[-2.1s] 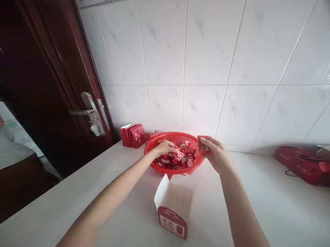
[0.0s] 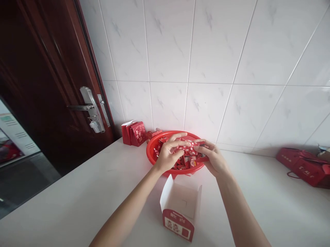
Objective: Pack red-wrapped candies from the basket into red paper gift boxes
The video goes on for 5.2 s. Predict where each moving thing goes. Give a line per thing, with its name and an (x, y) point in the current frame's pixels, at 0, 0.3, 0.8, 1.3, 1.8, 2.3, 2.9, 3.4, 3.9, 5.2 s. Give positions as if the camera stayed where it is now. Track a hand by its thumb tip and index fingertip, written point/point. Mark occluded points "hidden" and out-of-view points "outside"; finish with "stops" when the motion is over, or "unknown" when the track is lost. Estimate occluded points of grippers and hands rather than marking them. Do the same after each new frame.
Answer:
red candy packet with white dots: (188, 145) (190, 145) (189, 145) (188, 146) (185, 159) (178, 163) (163, 153) (162, 154) (164, 154) (168, 154)
handful of red-wrapped candies: (201, 151) (202, 152) (203, 153) (202, 155) (200, 155) (196, 156) (192, 156) (183, 187) (182, 182) (187, 176)
left hand: (186, 150)/(191, 145) (189, 144)/(186, 136) (189, 150)/(185, 133) (189, 148)/(189, 143) (186, 147)/(184, 153) (190, 150)/(184, 153) (171, 138)/(165, 144) (172, 140)/(165, 145) (174, 142)/(165, 146) (171, 137)/(173, 147)
right hand: (193, 147)/(195, 143) (195, 146)/(197, 142) (197, 148)/(194, 143) (196, 147)/(197, 150) (197, 141)/(196, 151) (195, 141)/(191, 151) (192, 153)/(188, 145) (179, 191)/(177, 189) (177, 190)/(173, 188) (188, 178)/(187, 178)

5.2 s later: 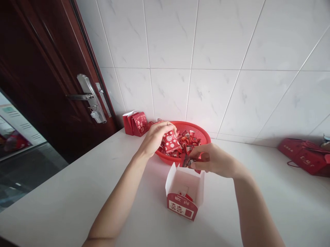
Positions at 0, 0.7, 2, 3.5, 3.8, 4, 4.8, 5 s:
red candy packet with white dots: (171, 142) (190, 145) (185, 204) hidden hidden hidden hidden hidden
handful of red-wrapped candies: (190, 163) (185, 192) (185, 192) (185, 192) (185, 192) hidden hidden hidden
left hand: (174, 125)/(176, 135) (189, 139)/(189, 132) (179, 214)/(177, 192) (179, 175)/(172, 181) (182, 191)/(182, 183) (183, 206)/(187, 184) (181, 195)/(180, 189) (180, 195)/(179, 190)
right hand: (190, 165)/(190, 165) (191, 146)/(193, 145) (197, 176)/(192, 172) (204, 179)/(205, 173) (201, 184)/(195, 176) (199, 184)/(195, 180) (200, 186)/(198, 181) (199, 185)/(198, 181)

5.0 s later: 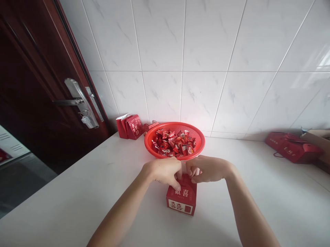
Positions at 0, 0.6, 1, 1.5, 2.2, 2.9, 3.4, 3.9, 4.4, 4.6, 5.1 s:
red paper gift box: (181, 195) (182, 193) (182, 192) (182, 193) (181, 194) (186, 190) (201, 186) (201, 186) (201, 186) (202, 185) (205, 182)
left hand: (178, 192)/(177, 189) (177, 190)/(172, 182) (180, 191)/(169, 177) (180, 192)/(180, 179) (176, 194)/(179, 180) (177, 197)/(183, 172) (195, 204)/(194, 176) (194, 200)/(198, 173) (195, 199)/(198, 174) (198, 200)/(201, 172) (205, 192)/(205, 172)
right hand: (196, 182)/(194, 178) (193, 164)/(192, 161) (194, 177)/(189, 176) (192, 180)/(186, 187) (185, 181)/(187, 185) (189, 185)/(193, 182) (202, 179)/(200, 176) (206, 178)/(204, 178) (204, 179)/(206, 179) (206, 180)/(206, 178) (211, 177)/(210, 176)

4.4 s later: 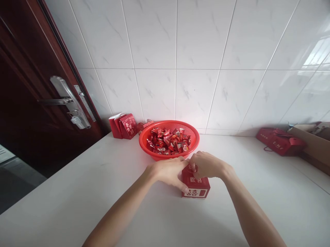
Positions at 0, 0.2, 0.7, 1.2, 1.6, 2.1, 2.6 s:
red paper gift box: (195, 182) (196, 181) (199, 178) (199, 179) (200, 179) (207, 165) (208, 162)
left hand: (189, 195)/(192, 170) (192, 195)/(195, 169) (199, 187)/(199, 168) (197, 186)/(198, 170) (198, 189)/(196, 169) (205, 164)/(201, 150) (204, 157)/(202, 148)
right hand: (199, 176)/(200, 175) (200, 176)/(200, 174) (205, 173)/(204, 172) (202, 173)/(201, 175) (205, 173)/(202, 172) (210, 151)/(207, 142) (212, 149)/(203, 144)

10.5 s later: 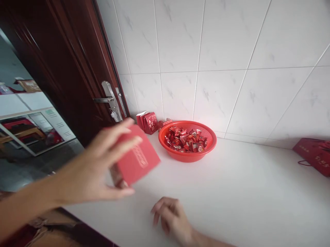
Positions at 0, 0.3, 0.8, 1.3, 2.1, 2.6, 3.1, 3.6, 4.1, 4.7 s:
red paper gift box: (133, 156) (176, 183) (190, 194) (191, 195) (188, 182) (183, 181) (181, 182) stops
left hand: (138, 186)/(150, 148) (170, 208)/(191, 192) (195, 225)/(204, 222) (188, 178)/(180, 184) (174, 168)/(184, 162) (178, 165)/(184, 163) (174, 138)/(177, 138) (182, 136)/(180, 134) (186, 124)/(185, 129) (185, 130)/(185, 128)
right hand: (157, 204)/(151, 215) (191, 170)/(185, 175) (201, 161)/(197, 166) (206, 181)/(205, 173) (201, 168)/(198, 167) (194, 154)/(193, 160) (198, 136)/(196, 141) (191, 141)/(189, 144) (195, 135)/(196, 131) (197, 135)/(200, 134)

